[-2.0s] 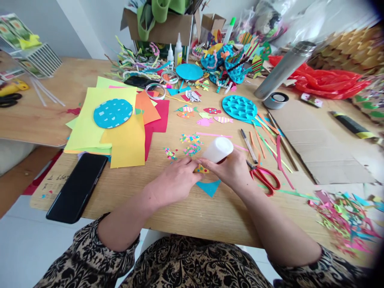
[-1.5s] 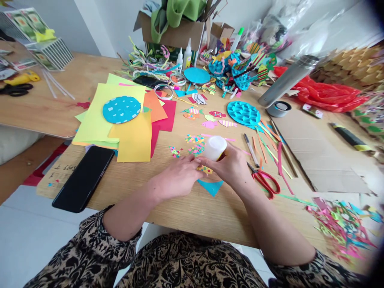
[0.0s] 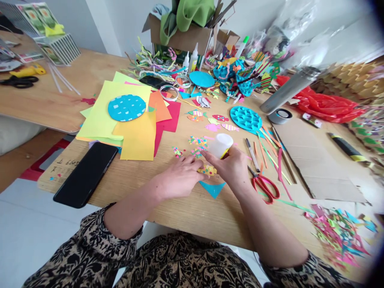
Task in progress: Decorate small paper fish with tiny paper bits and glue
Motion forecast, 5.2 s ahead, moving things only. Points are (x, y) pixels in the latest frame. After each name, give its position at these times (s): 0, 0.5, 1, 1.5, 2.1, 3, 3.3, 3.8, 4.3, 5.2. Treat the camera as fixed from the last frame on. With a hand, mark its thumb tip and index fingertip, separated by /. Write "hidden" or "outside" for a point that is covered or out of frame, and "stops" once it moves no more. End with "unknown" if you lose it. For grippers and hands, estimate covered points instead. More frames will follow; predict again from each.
white glue bottle with yellow label: (220, 147) (222, 150) (235, 149) (246, 146) (260, 151) (290, 225) (295, 236) (289, 231) (289, 251) (300, 268)
left hand: (196, 179)/(210, 179) (195, 178)/(209, 179) (194, 179)/(209, 179) (194, 178)/(208, 178) (199, 171)/(210, 170) (301, 241)/(291, 218) (299, 248)/(303, 230) (297, 234)/(272, 214) (302, 224)/(287, 227) (317, 249)/(300, 260)
right hand: (202, 152)/(215, 155) (205, 154)/(216, 157) (213, 150)/(222, 159) (247, 137)/(239, 145) (273, 141)/(256, 145) (311, 231)/(278, 210) (313, 237)/(286, 222) (324, 257)/(273, 226) outside (339, 246)/(332, 249)

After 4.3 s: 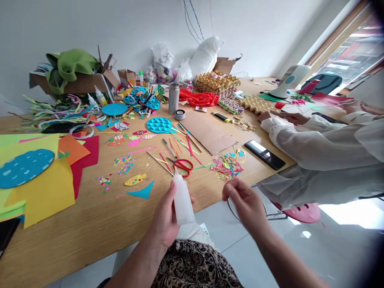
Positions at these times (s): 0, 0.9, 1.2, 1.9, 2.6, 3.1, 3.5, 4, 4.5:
white glue bottle with yellow label: (183, 201) (194, 207) (194, 206) (195, 205) (198, 205) (204, 196) (202, 199) (202, 201) (201, 197)
tangle of pink and yellow paper scraps: (223, 166) (223, 166) (224, 167) (225, 169) (223, 167) (223, 168) (216, 179) (217, 183) (220, 186)
left hand: (176, 180)/(185, 186) (194, 188)/(199, 201) (191, 188)/(201, 202) (195, 189)/(200, 202) (199, 188)/(201, 203) (209, 190)/(207, 197) (208, 189)/(207, 195) (208, 190)/(206, 199) (208, 195)/(208, 195)
right hand: (225, 186)/(226, 195) (229, 177)/(229, 181) (228, 170)/(229, 175) (234, 167)/(232, 167) (229, 174)/(225, 177) (219, 171)/(216, 171) (220, 175)/(213, 172) (216, 182)/(214, 178) (220, 182)/(221, 182)

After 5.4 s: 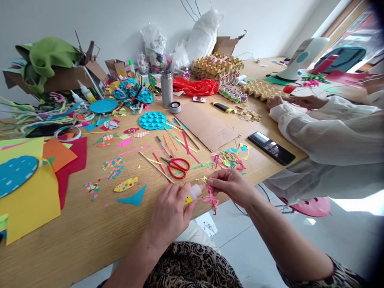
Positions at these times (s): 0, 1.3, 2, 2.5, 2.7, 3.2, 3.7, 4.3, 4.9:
white glue bottle with yellow label: (190, 195) (188, 192) (171, 188) (165, 192) (161, 192) (160, 189) (164, 190) (165, 191) (157, 189)
tangle of pink and yellow paper scraps: (212, 196) (221, 170) (216, 162) (216, 162) (216, 162) (216, 162) (216, 162) (214, 163) (215, 168)
left hand: (193, 200)/(191, 184) (192, 197)/(189, 183) (176, 192)/(174, 179) (164, 194)/(167, 183) (162, 195)/(163, 182) (166, 193)/(162, 181) (170, 192)/(165, 181) (170, 193)/(165, 181) (165, 192)/(160, 181)
right hand: (206, 181)/(207, 186) (231, 162)/(220, 162) (196, 177)/(195, 178) (185, 183)/(189, 186) (181, 180)/(186, 184) (188, 183)/(189, 188) (220, 177)/(217, 178) (219, 171)/(225, 177) (224, 163)/(220, 168)

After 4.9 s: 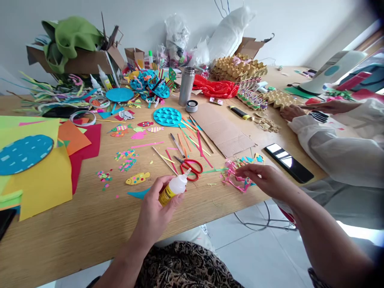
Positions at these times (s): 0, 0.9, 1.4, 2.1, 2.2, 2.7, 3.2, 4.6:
white glue bottle with yellow label: (173, 189) (152, 191) (134, 192) (126, 191) (126, 191) (127, 191) (125, 187) hidden
tangle of pink and yellow paper scraps: (238, 177) (228, 176) (226, 176) (219, 179) (211, 179) stops
thin green paper strip: (214, 170) (214, 170) (214, 170) (214, 170) (214, 170) (211, 170) hidden (198, 145)
left hand: (181, 193)/(176, 181) (156, 186)/(155, 178) (135, 187)/(135, 179) (124, 184)/(128, 176) (123, 184)/(127, 177) (123, 185)/(127, 178) (119, 179)/(123, 174) (96, 157)/(99, 158)
right hand: (242, 171)/(235, 175) (236, 162)/(230, 162) (227, 170)/(231, 168) (224, 168)/(225, 169) (219, 170)/(218, 169) (220, 166)/(220, 170) (184, 146)/(180, 128) unknown

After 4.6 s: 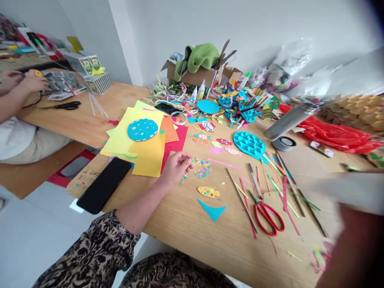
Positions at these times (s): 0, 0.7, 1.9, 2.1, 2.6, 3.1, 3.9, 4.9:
white glue bottle with yellow label: hidden (247, 174) (254, 173) (250, 174) (224, 182) (220, 192) (250, 216) (249, 220)
left hand: (194, 159)/(192, 159) (194, 161)/(192, 162) (196, 161)/(196, 168) (200, 167)/(198, 170) (213, 193)/(211, 174) (213, 202)/(214, 182) (203, 173)/(201, 165) (202, 175)/(203, 170)

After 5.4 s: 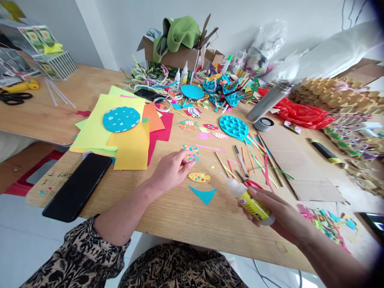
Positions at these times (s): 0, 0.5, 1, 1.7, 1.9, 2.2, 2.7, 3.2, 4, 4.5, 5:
white glue bottle with yellow label: (250, 204) (304, 176) (264, 165) (228, 155) (225, 152) (225, 153) stops
right hand: (251, 190)/(241, 198) (280, 181)/(282, 167) unknown

